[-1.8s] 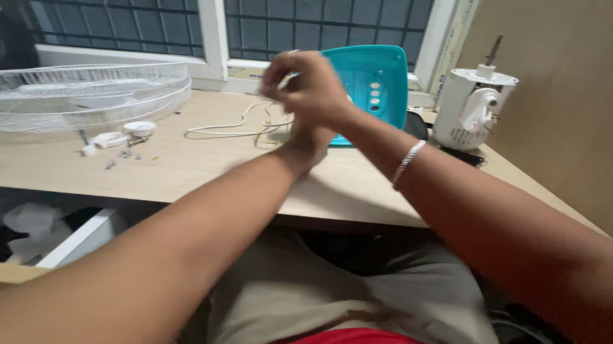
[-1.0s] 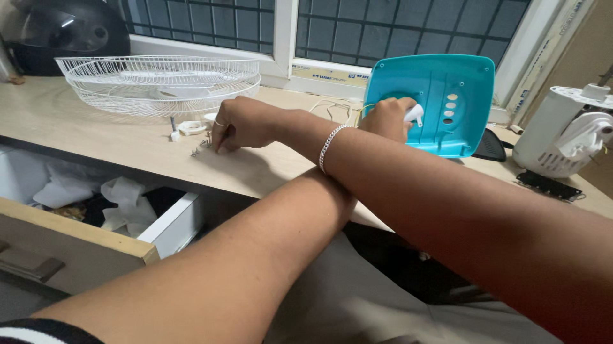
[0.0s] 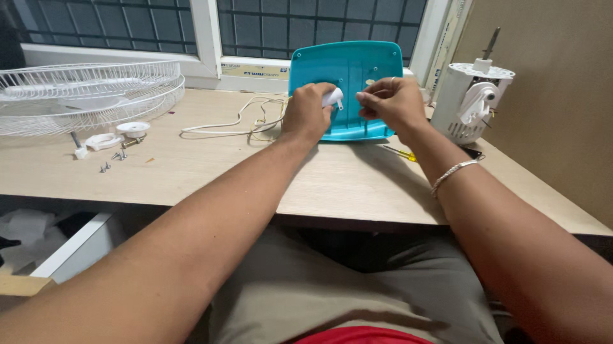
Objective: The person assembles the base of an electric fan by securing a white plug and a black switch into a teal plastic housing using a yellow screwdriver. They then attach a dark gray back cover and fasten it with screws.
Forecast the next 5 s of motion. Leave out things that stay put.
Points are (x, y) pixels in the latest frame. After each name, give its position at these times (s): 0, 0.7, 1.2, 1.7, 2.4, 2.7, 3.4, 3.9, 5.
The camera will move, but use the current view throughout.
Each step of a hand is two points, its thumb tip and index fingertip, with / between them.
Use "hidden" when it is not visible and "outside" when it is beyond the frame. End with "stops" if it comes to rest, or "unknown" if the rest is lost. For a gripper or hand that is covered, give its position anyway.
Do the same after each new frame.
small metal screw: (358, 94) (340, 108) stops
right hand: (359, 94)/(362, 96) (343, 112)/(344, 110) (342, 111)/(344, 109) (344, 109)/(346, 109) (342, 109)/(346, 109) (342, 107)/(345, 105) (340, 111)/(349, 106) (338, 108)/(343, 107) (366, 113)/(374, 115)

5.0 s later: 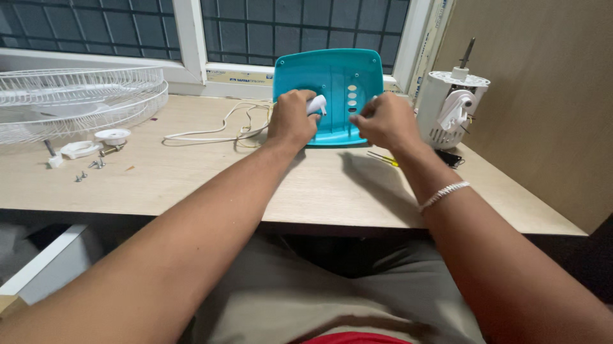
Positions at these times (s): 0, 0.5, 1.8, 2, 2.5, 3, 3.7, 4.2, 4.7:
yellow screwdriver: (392, 161) (407, 157) (349, 119) (350, 118) (348, 119) (347, 120) (344, 117) stops
left hand: (317, 117)/(315, 97) (314, 116)/(311, 97) (313, 114)/(310, 99) (313, 114)/(310, 99) (314, 114)/(312, 100) (315, 115)/(311, 101) (314, 93)/(308, 80) (286, 110)/(284, 89) (289, 83)/(294, 89)
right hand: (350, 118)/(358, 120) (386, 138)/(380, 140) (341, 119)/(343, 116) (342, 118)/(344, 113) (340, 119)/(342, 113) (337, 117)/(344, 113) (333, 116)/(341, 113) (335, 114)/(343, 117) (335, 110)/(344, 119)

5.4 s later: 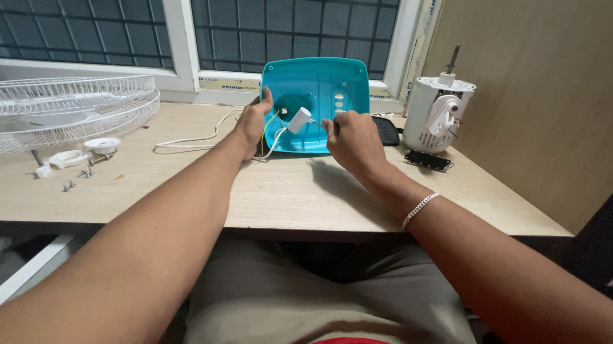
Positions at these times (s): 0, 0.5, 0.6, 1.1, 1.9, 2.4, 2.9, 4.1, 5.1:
teal plastic fan base: (315, 104) (317, 105) (317, 105) (319, 105) (320, 104) (321, 105) (330, 107) (332, 108) (320, 103)
white cylindrical plug: (299, 120) (300, 120) (301, 120) (303, 120) (304, 118) (304, 119) (311, 122) (314, 126) (306, 127)
yellow screwdriver: (333, 127) (336, 127) (336, 126) (338, 126) (335, 131) (335, 132) (341, 123) (342, 118) (351, 127)
left hand: (268, 87)/(277, 95) (269, 87)/(281, 97) (270, 87)/(281, 99) (274, 90)/(284, 98) (274, 87)/(279, 96) (277, 90)/(282, 96) (281, 90)/(289, 98) (286, 92)/(292, 100) (275, 89)/(283, 95)
right hand: (324, 121)/(332, 137) (326, 124)/(332, 137) (326, 121)/(331, 138) (329, 121)/(331, 131) (321, 132)/(332, 123) (323, 132)/(335, 126) (325, 114)/(337, 128) (326, 132)/(334, 128) (334, 124)/(340, 121)

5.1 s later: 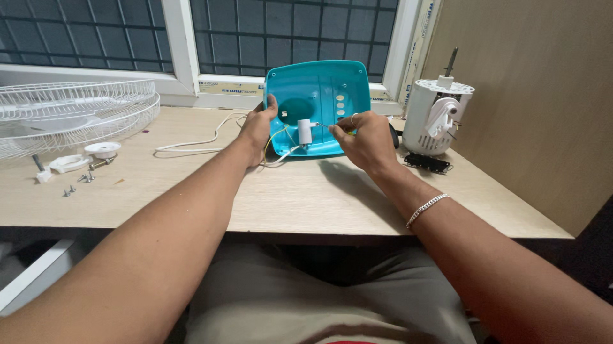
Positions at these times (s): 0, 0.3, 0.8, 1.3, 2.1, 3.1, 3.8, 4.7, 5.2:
teal plastic fan base: (318, 108) (318, 107) (318, 108) (319, 110) (322, 97) (324, 89) (322, 105) (326, 108) (328, 109)
white cylindrical plug: (305, 132) (305, 131) (305, 132) (306, 133) (310, 125) (313, 121) (312, 133) stops
small metal screw: (318, 125) (318, 125) (319, 125) (319, 126) (321, 115) (324, 111) (322, 122) stops
left hand: (273, 95)/(281, 101) (273, 95)/(280, 101) (275, 96)/(278, 100) (278, 96)/(280, 101) (277, 91)/(285, 92) (281, 88)/(286, 82) (283, 96)/(289, 100) (287, 99)/(292, 100) (287, 97)/(292, 99)

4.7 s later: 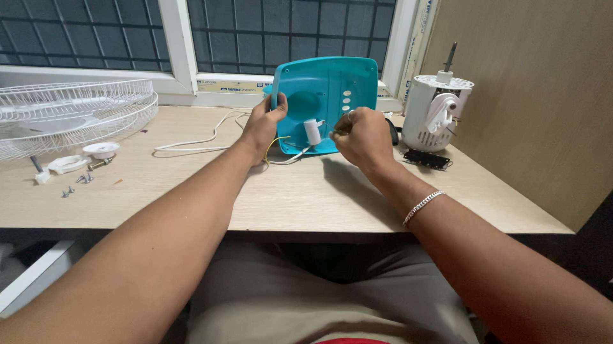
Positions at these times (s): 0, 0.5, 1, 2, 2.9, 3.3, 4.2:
teal plastic fan base: (326, 104) (327, 105) (329, 105) (332, 90) (325, 93) (321, 92) (324, 99)
white cylindrical plug: (312, 132) (313, 133) (314, 133) (317, 113) (311, 107) (307, 104) (309, 110)
yellow screwdriver: (343, 131) (344, 129) (343, 127) (341, 123) (336, 120) (341, 122) (345, 126)
small metal screw: (324, 122) (324, 122) (325, 122) (329, 108) (325, 109) (321, 108) (323, 116)
left hand: (286, 95)/(291, 97) (286, 94)/(291, 96) (289, 96)/(290, 97) (280, 88)/(304, 94) (310, 115)/(294, 97) (308, 117)/(288, 93) (311, 122)/(292, 91)
right hand: (332, 135)/(337, 129) (328, 131)/(339, 129) (333, 126)/(338, 131) (322, 126)/(343, 109) (327, 125)/(340, 115) (337, 125)/(337, 120) (337, 125)/(334, 119)

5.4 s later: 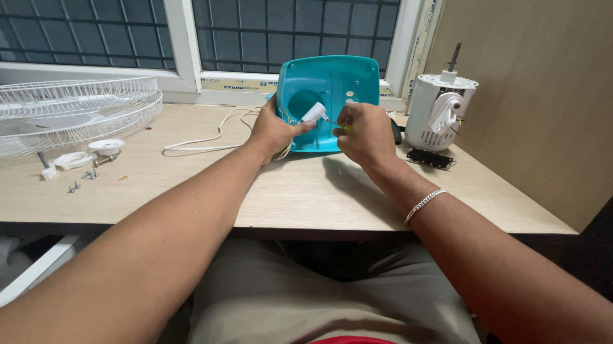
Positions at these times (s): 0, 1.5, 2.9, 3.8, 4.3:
yellow screwdriver: (346, 127) (343, 123) (343, 128) (346, 116) (330, 140)
white power cord: (217, 141) (217, 141) (217, 141) (217, 141) (251, 136)
left hand: (315, 127)/(294, 97) (313, 124)/(296, 97) (313, 126)/(294, 99) (272, 94)/(275, 116) (259, 131)/(256, 135)
right hand: (339, 131)/(340, 121) (337, 132)/(343, 119) (333, 129)/(340, 137) (331, 116)/(338, 122) (316, 149)/(321, 148)

